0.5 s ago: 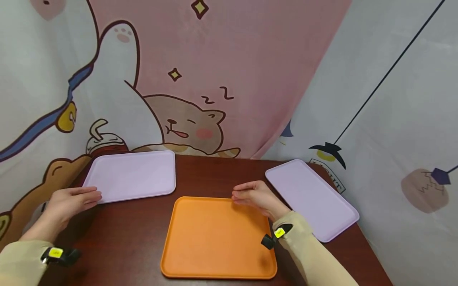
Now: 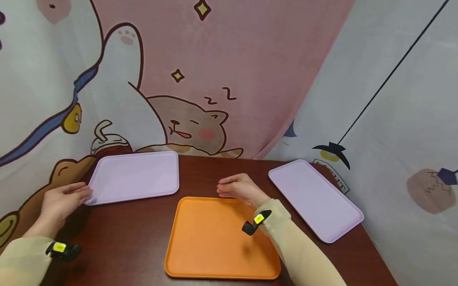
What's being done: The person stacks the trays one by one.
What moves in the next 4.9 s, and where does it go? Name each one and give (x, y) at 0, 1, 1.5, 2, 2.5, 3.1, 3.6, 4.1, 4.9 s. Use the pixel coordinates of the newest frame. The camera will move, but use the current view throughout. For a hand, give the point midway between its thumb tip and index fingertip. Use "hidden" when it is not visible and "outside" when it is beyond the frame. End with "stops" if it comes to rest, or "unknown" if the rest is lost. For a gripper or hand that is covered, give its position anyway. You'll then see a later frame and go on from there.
lavender plastic tray: (135, 177) (135, 177) (136, 177) (136, 178) (139, 180) (144, 178) (151, 175) (165, 172) (188, 172)
right hand: (224, 185) (190, 181) (185, 184) (184, 184) (187, 183) (194, 182) (201, 182) (217, 179) (240, 184)

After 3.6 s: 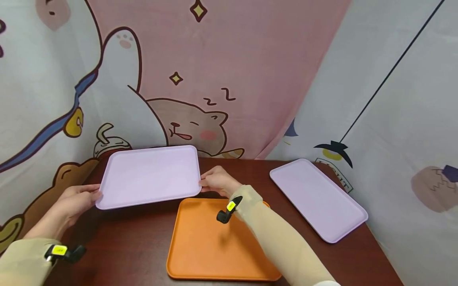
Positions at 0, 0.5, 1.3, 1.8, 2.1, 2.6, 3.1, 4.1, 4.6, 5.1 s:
lavender plastic tray: (151, 176) (165, 173) (187, 173) (200, 174) (207, 176) (215, 181) (220, 187) (227, 197) (227, 202) (228, 206)
left hand: (104, 189) (119, 186) (142, 183) (155, 184) (163, 184) (171, 188) (176, 195) (181, 206) (180, 211) (181, 215)
right hand: (202, 183) (217, 180) (240, 184) (254, 189) (262, 192) (270, 200) (276, 207) (284, 219) (285, 225) (287, 229)

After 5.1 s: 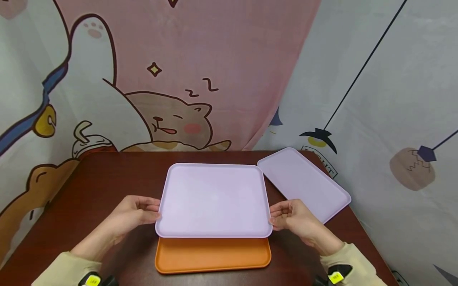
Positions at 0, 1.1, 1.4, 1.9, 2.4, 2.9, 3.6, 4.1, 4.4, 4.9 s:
lavender plastic tray: (215, 199) (215, 207) (214, 209) (213, 214) (213, 218) (213, 221) (213, 224) (213, 227) stops
left hand: (167, 211) (166, 221) (165, 223) (164, 227) (165, 231) (163, 235) (165, 238) (164, 241) stops
right hand: (273, 218) (274, 223) (274, 224) (274, 229) (274, 233) (273, 236) (273, 240) stops

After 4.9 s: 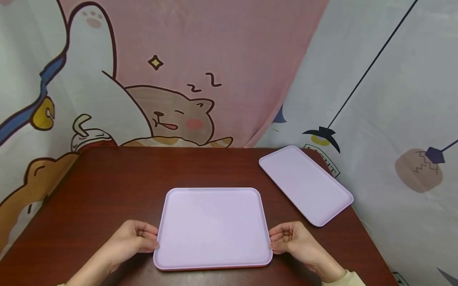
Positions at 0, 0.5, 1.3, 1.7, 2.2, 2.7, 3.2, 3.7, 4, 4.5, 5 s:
left hand: (163, 241) (162, 236) (170, 211) (179, 193) (201, 178) (220, 171) (234, 168) (246, 169) (250, 168) (258, 168) (263, 170)
right hand: (274, 242) (276, 240) (289, 231) (300, 226) (321, 222) (337, 222) (333, 221) (337, 219) (344, 218) (346, 220) (350, 222)

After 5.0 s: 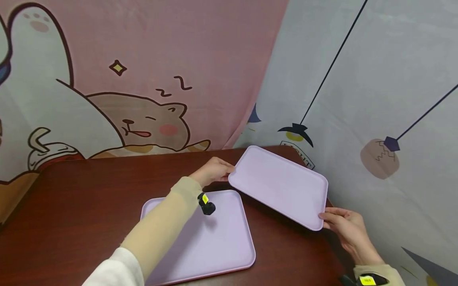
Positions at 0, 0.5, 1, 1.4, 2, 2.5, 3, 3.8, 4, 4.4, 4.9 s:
lavender plastic tray: (278, 186) (272, 185) (260, 184) (247, 185) (235, 187) (228, 190) (219, 194) (207, 204) (205, 206) (202, 209) (200, 213)
left hand: (241, 171) (232, 175) (218, 179) (202, 186) (188, 193) (179, 198) (170, 206) (157, 223) (154, 226) (150, 230) (148, 235)
right hand: (324, 213) (322, 208) (314, 204) (303, 202) (292, 200) (286, 201) (278, 203) (267, 210) (266, 211) (264, 214) (262, 218)

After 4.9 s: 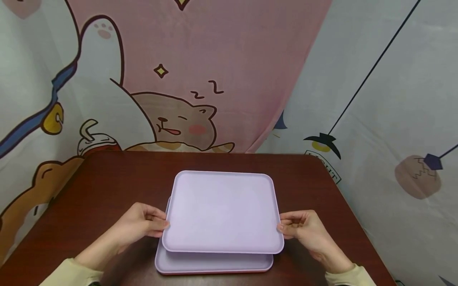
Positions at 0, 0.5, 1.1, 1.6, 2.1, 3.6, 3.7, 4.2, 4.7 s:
lavender plastic tray: (223, 211) (219, 216) (217, 222) (217, 224) (216, 226) (216, 229) (216, 230) (215, 230) hidden
left hand: (174, 224) (170, 231) (167, 238) (168, 239) (167, 241) (166, 245) stops
right hand: (283, 223) (279, 228) (277, 233) (276, 235) (275, 236) stops

